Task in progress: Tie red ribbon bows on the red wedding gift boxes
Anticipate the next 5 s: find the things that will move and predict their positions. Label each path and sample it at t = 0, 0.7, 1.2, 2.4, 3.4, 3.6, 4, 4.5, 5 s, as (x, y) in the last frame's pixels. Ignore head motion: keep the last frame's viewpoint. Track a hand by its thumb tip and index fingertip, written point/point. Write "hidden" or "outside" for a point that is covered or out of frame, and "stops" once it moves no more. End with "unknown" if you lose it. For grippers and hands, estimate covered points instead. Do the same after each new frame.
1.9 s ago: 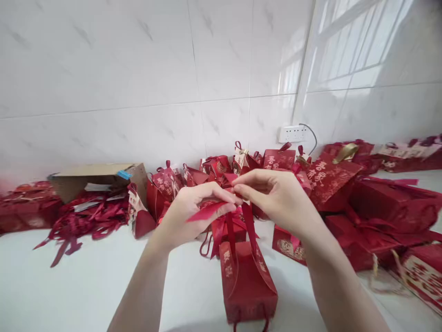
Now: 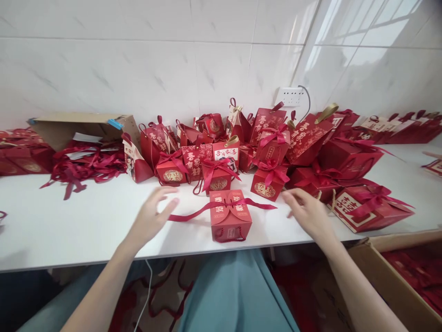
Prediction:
red satin ribbon: (227, 205) (230, 207) (229, 206) (222, 198) (226, 196) (226, 197) (227, 196) (230, 200) (229, 200)
left hand: (179, 200)/(180, 192) (211, 207)/(202, 217) (208, 201)/(200, 214) (211, 198)/(213, 201) (224, 189)/(222, 190) (222, 196)/(222, 197) (229, 200)/(226, 209) (228, 193)/(223, 209) (226, 192)/(223, 210)
right hand: (281, 196)/(282, 198) (249, 210)/(255, 216) (250, 198)/(252, 205) (227, 195)/(225, 193) (228, 198)/(235, 191) (229, 196)/(237, 194) (231, 195)/(235, 195) (235, 203)/(236, 205) (235, 204)/(233, 208)

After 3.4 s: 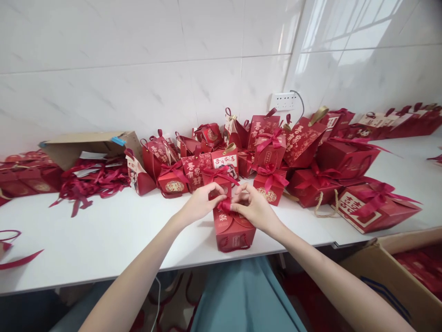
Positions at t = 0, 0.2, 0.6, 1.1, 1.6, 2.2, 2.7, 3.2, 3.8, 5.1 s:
red satin ribbon: (227, 203) (227, 204) (228, 203) (231, 207) (230, 208) (231, 212) stops
left hand: (224, 196)/(223, 198) (223, 203)/(223, 204) (230, 207)/(228, 216) (228, 200)/(224, 217) (227, 200)/(225, 218) (215, 207)/(216, 214) (219, 222)/(220, 223) (222, 224)/(220, 228) (217, 217)/(209, 228) (219, 214)/(210, 228)
right hand: (229, 205)/(235, 198) (230, 203)/(238, 201) (231, 202)/(235, 202) (236, 210)/(237, 211) (235, 211)/(234, 215) (252, 208)/(250, 211) (254, 215)/(251, 217) (238, 216)/(251, 229) (245, 210)/(254, 220) (247, 209)/(253, 220)

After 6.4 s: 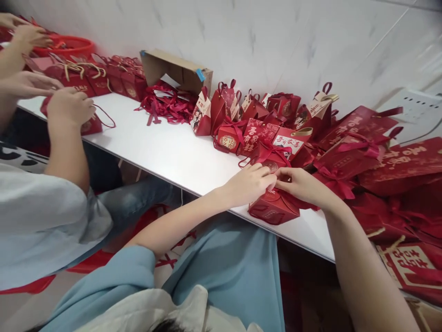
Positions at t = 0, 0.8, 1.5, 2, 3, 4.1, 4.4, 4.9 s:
red gift box with cord handles: (274, 203) (276, 200) (283, 197) stops
red satin ribbon: (274, 181) (283, 190) (282, 192) (286, 189) (285, 188) (283, 190) stops
left hand: (267, 184)/(267, 188) (263, 187)/(277, 193) (281, 190)/(282, 193) (282, 190)/(285, 190) (280, 190)/(290, 189) (271, 184)/(258, 190) (272, 181)/(258, 189) (266, 177)/(258, 182)
right hand: (270, 182)/(272, 186) (279, 169)/(279, 174) (309, 189)/(309, 189) (300, 174)/(298, 181) (289, 203)/(292, 205) (302, 195)/(302, 212) (307, 197)/(306, 211) (316, 197)/(303, 199)

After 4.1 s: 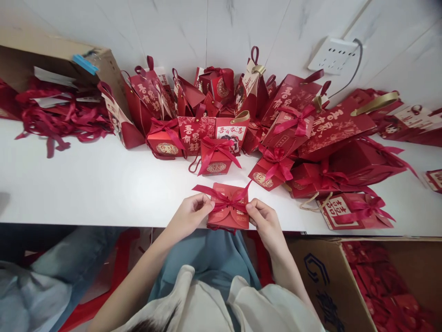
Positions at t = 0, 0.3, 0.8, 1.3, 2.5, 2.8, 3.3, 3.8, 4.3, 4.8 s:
red gift box with cord handles: (229, 207) (229, 207) (229, 207) (229, 207) (226, 211) (229, 212) (228, 225) (224, 199) (237, 206) (240, 205)
red satin ribbon: (229, 203) (231, 204) (231, 203) (230, 202) (228, 205) (229, 209) (229, 221) (224, 195) (238, 201) (241, 202)
left hand: (216, 202)/(205, 212) (215, 199)/(206, 209) (210, 193)/(208, 197) (219, 181)/(216, 184) (230, 184)/(232, 187) (225, 189)/(233, 185) (213, 198)/(218, 203) (203, 214)/(205, 201) (217, 255)/(234, 264) (234, 205)/(243, 198)
right hand: (246, 203)/(251, 217) (251, 202)/(255, 213) (257, 203)/(251, 201) (249, 182)/(246, 188) (235, 184)/(235, 191) (232, 186)/(229, 191) (234, 256)/(245, 210) (250, 201)/(254, 183) (241, 225)/(243, 202) (240, 226)/(237, 210)

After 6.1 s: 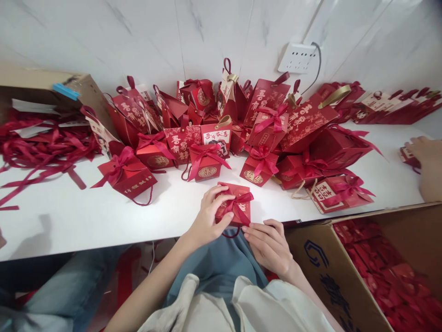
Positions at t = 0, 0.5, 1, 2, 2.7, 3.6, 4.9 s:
red gift box with cord handles: (233, 205) (232, 200) (232, 206) (233, 205) (233, 205) (233, 205) (249, 212)
red satin ribbon: (235, 201) (233, 203) (234, 205) (233, 199) (235, 199) (233, 199) (262, 220)
left hand: (229, 211)/(233, 198) (198, 221)/(203, 202) (218, 213)/(224, 199) (222, 185)/(213, 194) (221, 182)/(209, 195) (212, 188)/(209, 202) (264, 248)/(271, 253)

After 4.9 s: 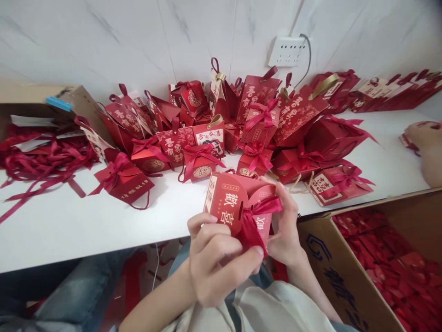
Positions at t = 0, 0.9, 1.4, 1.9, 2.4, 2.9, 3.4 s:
left hand: (253, 246)/(259, 250) (255, 246)/(262, 253) (257, 247)/(262, 253) (257, 247)/(261, 253) (256, 248)/(263, 254) (257, 251)/(263, 257) (256, 252)/(263, 259)

